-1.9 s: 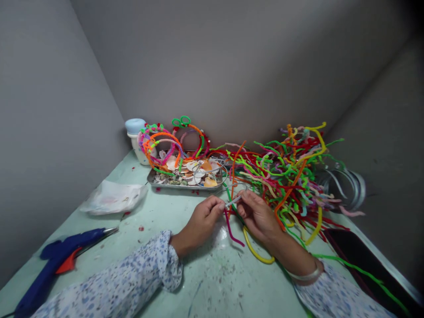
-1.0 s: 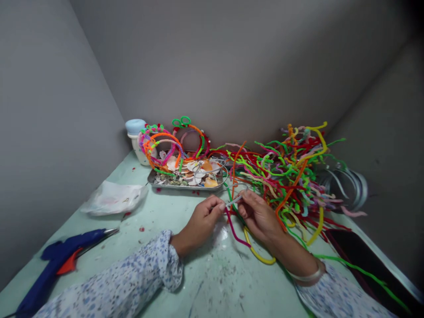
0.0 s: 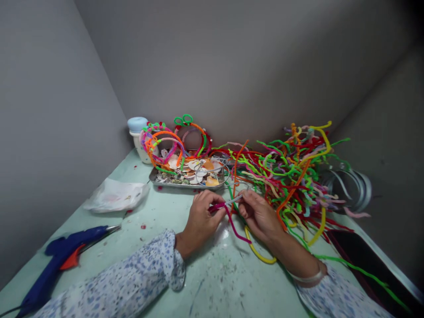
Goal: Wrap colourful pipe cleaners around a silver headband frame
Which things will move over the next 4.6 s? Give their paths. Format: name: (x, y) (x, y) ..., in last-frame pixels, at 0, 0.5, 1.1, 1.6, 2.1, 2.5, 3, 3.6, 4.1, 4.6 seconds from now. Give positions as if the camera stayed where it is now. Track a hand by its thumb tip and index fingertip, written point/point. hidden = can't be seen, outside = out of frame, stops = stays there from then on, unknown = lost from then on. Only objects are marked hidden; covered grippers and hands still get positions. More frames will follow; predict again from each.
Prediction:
magenta pipe cleaner: (231, 221) (231, 219) (222, 198) (223, 198) (220, 193) (221, 193) (221, 192) (226, 192) (224, 190) (224, 188)
left hand: (222, 206)/(223, 206) (222, 207)/(223, 208) (228, 208)/(221, 211) (231, 208)/(224, 210) (227, 207)/(222, 213) stops

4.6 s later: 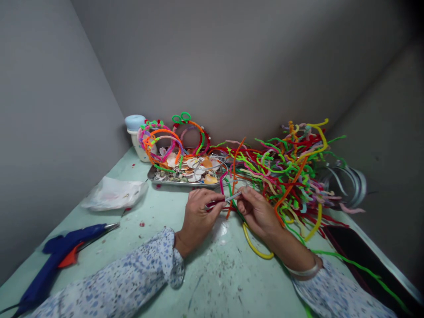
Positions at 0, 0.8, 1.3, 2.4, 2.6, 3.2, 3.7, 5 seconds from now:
magenta pipe cleaner: (222, 185) (225, 192) (228, 208) (233, 214) (234, 215) (233, 216) (231, 221) (229, 210)
left hand: (225, 203)/(224, 199) (224, 203)/(226, 201) (223, 202)/(224, 203) (223, 204)/(225, 208) (223, 204)/(224, 209) (223, 201)/(224, 209) (224, 202)/(224, 212) (221, 204)/(222, 204)

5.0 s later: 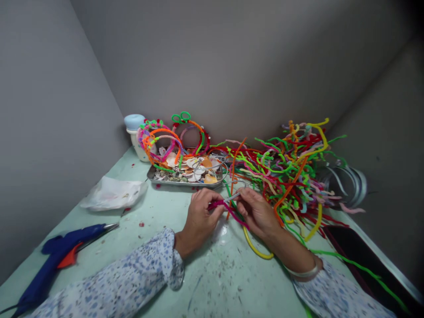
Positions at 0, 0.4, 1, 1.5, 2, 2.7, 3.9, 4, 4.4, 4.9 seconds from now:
magenta pipe cleaner: (229, 210) (229, 209) (227, 205) (224, 195) (224, 195) (220, 191) (217, 190) (218, 191) (218, 190) (221, 189)
left hand: (221, 204)/(222, 204) (221, 205)/(223, 205) (224, 205)/(223, 208) (226, 206)/(222, 209) (225, 205)/(223, 207) (224, 204)/(222, 212) (220, 199)/(217, 211) (220, 200)/(217, 212) (221, 199)/(218, 211) (221, 203)/(222, 204)

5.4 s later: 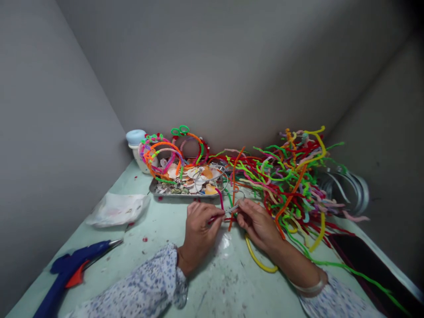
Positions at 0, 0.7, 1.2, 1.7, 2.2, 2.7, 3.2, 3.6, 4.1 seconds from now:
magenta pipe cleaner: (221, 200) (223, 199) (223, 200) (225, 207) (228, 219) (228, 220) (228, 221) (232, 222) (235, 227)
left hand: (222, 216)/(224, 215) (223, 215)/(226, 212) (223, 215)/(226, 212) (224, 215)/(226, 214) (223, 215)/(225, 216) (221, 212)/(223, 215) (222, 213)/(224, 213) (224, 215)/(225, 218) (226, 218)/(227, 224)

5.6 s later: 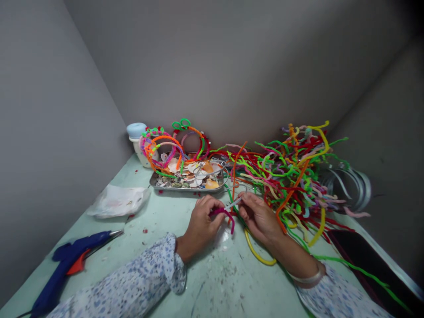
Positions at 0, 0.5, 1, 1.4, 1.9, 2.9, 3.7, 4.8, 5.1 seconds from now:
magenta pipe cleaner: (229, 215) (229, 214) (228, 215) (222, 214) (218, 204) (217, 198) (218, 197) (221, 194) (221, 193)

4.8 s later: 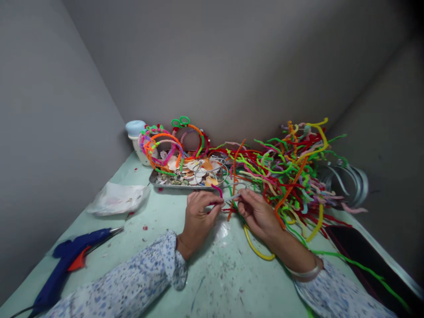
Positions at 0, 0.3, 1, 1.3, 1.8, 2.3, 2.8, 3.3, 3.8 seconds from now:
magenta pipe cleaner: (220, 191) (220, 190) (220, 191) (220, 190) (220, 191) (221, 195) (221, 198) (222, 200) (224, 209)

